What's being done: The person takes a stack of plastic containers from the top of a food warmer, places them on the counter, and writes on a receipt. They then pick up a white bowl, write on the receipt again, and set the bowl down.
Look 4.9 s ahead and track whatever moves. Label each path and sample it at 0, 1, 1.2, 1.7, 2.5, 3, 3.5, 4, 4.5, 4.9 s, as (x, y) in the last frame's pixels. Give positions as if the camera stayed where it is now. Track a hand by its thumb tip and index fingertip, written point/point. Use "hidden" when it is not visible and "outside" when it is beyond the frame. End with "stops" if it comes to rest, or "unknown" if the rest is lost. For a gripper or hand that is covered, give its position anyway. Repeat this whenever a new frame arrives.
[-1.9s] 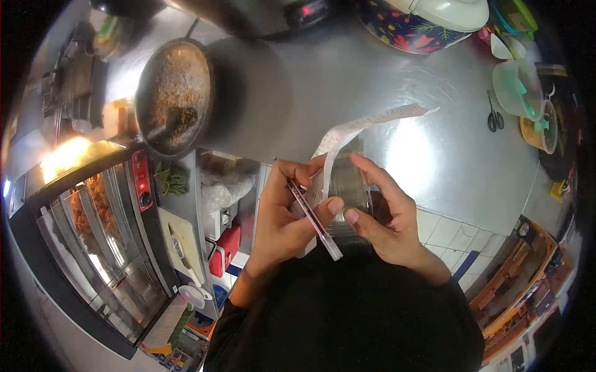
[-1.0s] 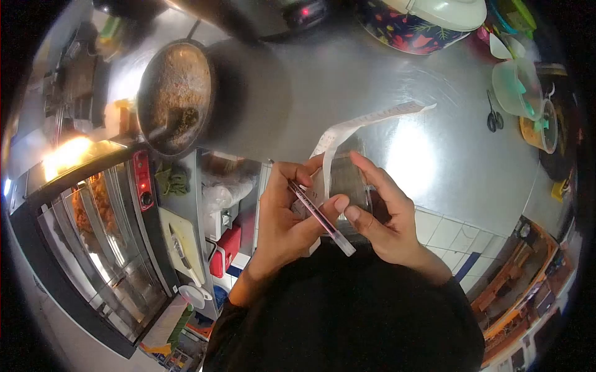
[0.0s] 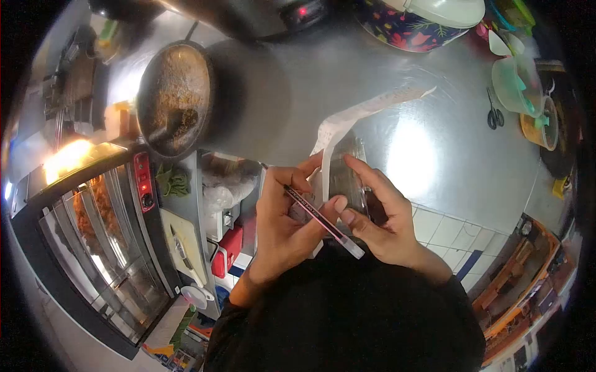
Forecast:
long white paper receipt: (328, 151) (326, 150) (326, 150) (324, 150) (325, 150) (323, 150) (321, 151) (317, 149) (312, 151) (321, 152)
red pen: (317, 215) (313, 212) (312, 212) (312, 212) (312, 211) (311, 209) (308, 208) (309, 209) (307, 207) (313, 207)
left hand: (340, 204)/(303, 185) (340, 204)/(304, 180) (340, 204)/(305, 179) (335, 203)/(302, 181) (337, 202)/(303, 181) (334, 201)/(300, 180) (332, 200)/(299, 179) (330, 199)/(296, 179) (329, 198)/(294, 180) (334, 198)/(300, 180)
right hand: (342, 215)/(348, 158) (342, 217)/(348, 158) (342, 216)/(348, 156) (342, 216)/(347, 157) (341, 218)/(347, 157) (340, 217)/(344, 156) (340, 215)/(343, 158) (342, 209)/(348, 157) (350, 208)/(352, 159) (345, 212)/(342, 189)

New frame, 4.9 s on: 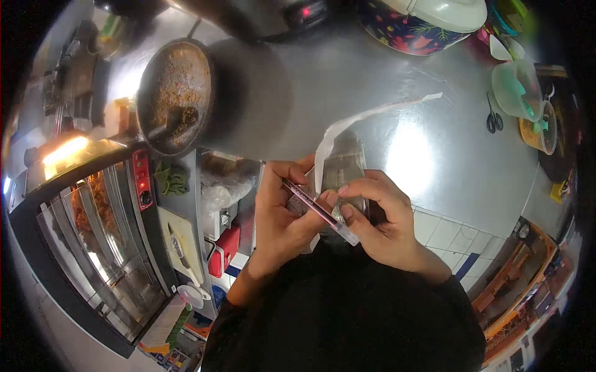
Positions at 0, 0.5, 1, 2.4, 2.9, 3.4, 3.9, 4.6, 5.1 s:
left hand: (335, 197)/(302, 179) (329, 197)/(299, 177) (329, 197)/(295, 177) (336, 209)/(298, 182) stops
right hand: (346, 211)/(344, 188) (339, 216)/(345, 187) (335, 219)/(341, 187) (347, 220)/(343, 171) stops

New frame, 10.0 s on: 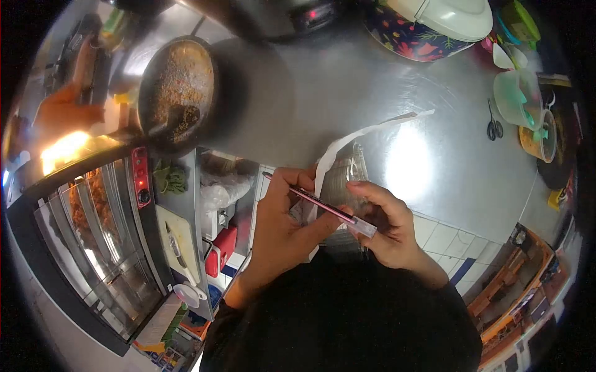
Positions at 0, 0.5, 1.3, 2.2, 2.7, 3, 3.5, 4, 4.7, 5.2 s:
stack of clear plastic containers: (343, 201) (341, 200) (339, 200) (341, 198) (340, 199) (341, 199) (339, 201) (342, 203) (344, 219) (346, 201)
red pen: (321, 205) (319, 203) (316, 202) (316, 202) (317, 203) (317, 203) (313, 201) (315, 198) (316, 192) (317, 198)
left hand: (344, 217)/(313, 185) (342, 215)/(311, 183) (336, 214)/(310, 184) (334, 213)/(309, 183) (335, 215)/(307, 184) (337, 214)/(309, 183) (332, 213)/(308, 184) (332, 211)/(307, 185) (333, 206)/(309, 183) (339, 207)/(313, 182)
right hand: (354, 228)/(350, 184) (351, 227)/(346, 184) (348, 228)/(343, 184) (349, 226)/(343, 182) (350, 225)/(345, 183) (351, 226)/(345, 184) (351, 224)/(344, 181) (353, 222)/(348, 179) (352, 222)/(358, 164) (355, 216)/(355, 183)

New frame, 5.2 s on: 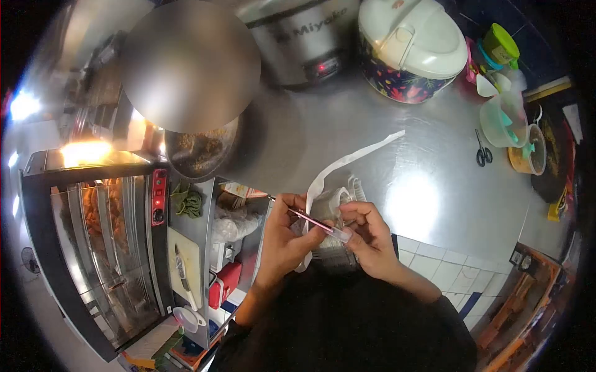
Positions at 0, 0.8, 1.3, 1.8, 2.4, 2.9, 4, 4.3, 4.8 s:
stack of clear plastic containers: (335, 223) (334, 223) (342, 241) (109, 277) hidden hidden hidden hidden hidden
long white paper receipt: (315, 189) (316, 189) (339, 163) (256, 247) (202, 299) (206, 291) (414, 217) (415, 206) (429, 205)
red pen: (311, 219) (313, 221) (312, 214) hidden hidden (186, 335) (412, 236) (425, 217) (407, 227)
right hand: (342, 234)/(342, 208) (341, 234)/(343, 212) (335, 264)/(352, 226) unknown

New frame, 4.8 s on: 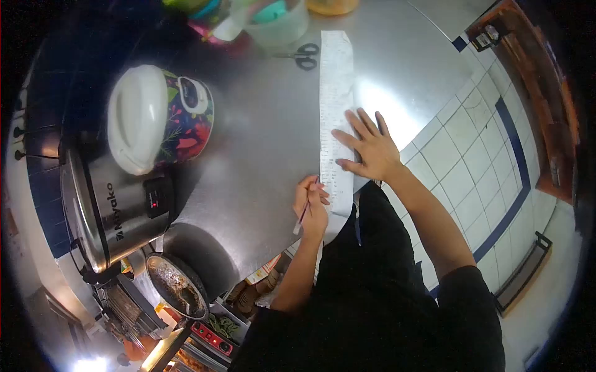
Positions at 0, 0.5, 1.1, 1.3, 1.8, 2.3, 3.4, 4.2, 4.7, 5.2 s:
long white paper receipt: (337, 149) (337, 149) (337, 149) (337, 149) (337, 149) (337, 149) (337, 134) (262, 289) (263, 309) (266, 327)
red pen: (306, 206) (331, 194) (333, 196) (333, 201) (335, 197) (334, 195) (318, 191) (289, 341) hidden hidden
left hand: (314, 185)/(317, 179) (341, 170)/(335, 169) (342, 171)/(337, 172) (342, 176)/(337, 176) (342, 174)/(338, 173) (343, 170)/(337, 171) (331, 167)/(327, 164) (277, 339)/(282, 333) (271, 357)/(271, 355) (266, 370)/(264, 366)
right hand: (342, 161)/(338, 132) (350, 150)/(339, 132) (350, 151)/(339, 132) unknown

